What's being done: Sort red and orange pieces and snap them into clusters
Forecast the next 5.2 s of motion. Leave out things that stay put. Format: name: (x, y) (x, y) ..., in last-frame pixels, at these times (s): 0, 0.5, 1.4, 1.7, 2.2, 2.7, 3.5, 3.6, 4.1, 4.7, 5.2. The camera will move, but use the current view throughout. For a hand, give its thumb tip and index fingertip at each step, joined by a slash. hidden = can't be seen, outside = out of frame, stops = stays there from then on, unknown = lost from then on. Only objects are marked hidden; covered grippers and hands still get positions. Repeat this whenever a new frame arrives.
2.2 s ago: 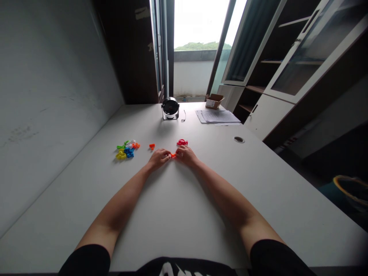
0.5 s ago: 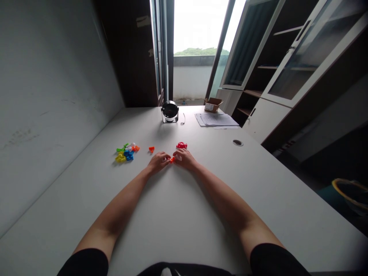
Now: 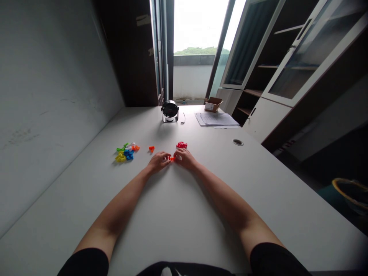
orange plastic snap piece: (171, 159) (171, 159) (195, 142) (196, 145) stops
orange plastic snap piece: (151, 149) (151, 149) (152, 149) (152, 149) (156, 151) (160, 154) (166, 161) stops
left hand: (170, 161)/(171, 158) (170, 161)/(171, 158) (156, 152)/(158, 150) (154, 152)/(154, 149) (157, 155)/(158, 152) (162, 155)/(162, 154) (169, 161)/(170, 157) (168, 161)/(169, 158) (170, 161)/(168, 159) (168, 160)/(170, 157) (168, 162)/(170, 156)
right hand: (175, 159)/(174, 157) (174, 159)/(174, 158) (196, 144)/(197, 143) (196, 146)/(198, 147) (195, 146)/(196, 148) (192, 146)/(190, 147) (175, 159)/(174, 159) (174, 160)/(173, 159) (172, 163)/(170, 160) (172, 161)/(172, 159) (172, 159)/(172, 158)

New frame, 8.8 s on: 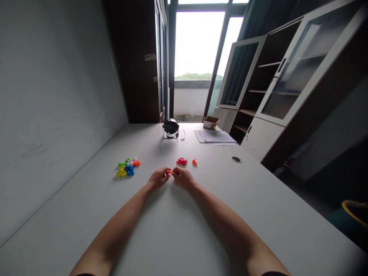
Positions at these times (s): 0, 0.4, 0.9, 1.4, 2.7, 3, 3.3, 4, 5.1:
orange plastic snap piece: (170, 172) (169, 173) (170, 173) (171, 173) (170, 172) (170, 172) (175, 166) (199, 162) (199, 163)
left hand: (169, 176)/(172, 172) (169, 177)/(172, 170) (170, 177)/(173, 172) (171, 176)/(172, 172) (170, 176)/(171, 172) (170, 176)/(171, 172) (169, 175)/(171, 169) (169, 175)/(171, 174) (150, 168)/(148, 163)
right hand: (174, 174)/(174, 175) (174, 173)/(175, 177) (174, 173)/(173, 172) (175, 174)/(173, 172) (174, 173)/(173, 172) (174, 173)/(173, 173) (179, 167)/(179, 168) (199, 163)/(201, 162) (176, 173)/(175, 174)

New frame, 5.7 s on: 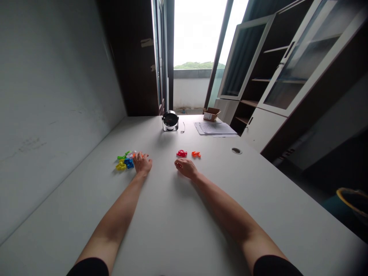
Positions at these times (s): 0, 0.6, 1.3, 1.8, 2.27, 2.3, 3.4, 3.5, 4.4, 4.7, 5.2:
orange plastic snap piece: (135, 156) (135, 156) (142, 156) (147, 157) (169, 163) (170, 164) stops
left hand: (150, 160)/(149, 157) (152, 160)/(152, 157) (147, 159)/(150, 156) (148, 158)/(149, 157) (166, 162)/(168, 161) (168, 163)/(170, 162) (171, 167)/(172, 162) (171, 167)/(172, 161) (171, 166)/(172, 165) stops

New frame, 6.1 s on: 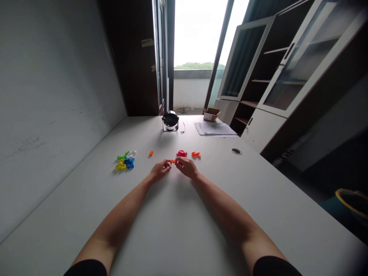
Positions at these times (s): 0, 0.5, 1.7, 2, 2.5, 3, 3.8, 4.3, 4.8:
orange plastic snap piece: (173, 162) (204, 150) (201, 153) stops
orange plastic snap piece: (151, 153) (151, 153) (151, 153) (151, 153) (153, 155) (157, 162) (170, 162) stops
left hand: (170, 168)/(173, 163) (170, 168)/(173, 166) (157, 159)/(159, 158) (153, 161)/(152, 155) (157, 163)/(157, 156) (158, 163)/(160, 162) (168, 164)/(168, 163) (171, 165)/(170, 165) (170, 166)/(171, 162)
right hand: (176, 163)/(175, 163) (207, 152)/(207, 151) (202, 153)/(200, 152) (192, 154)/(190, 153) (174, 165)/(172, 165) (175, 167)/(172, 167) (174, 166)/(172, 161) (174, 166)/(173, 164) (173, 165)/(174, 166)

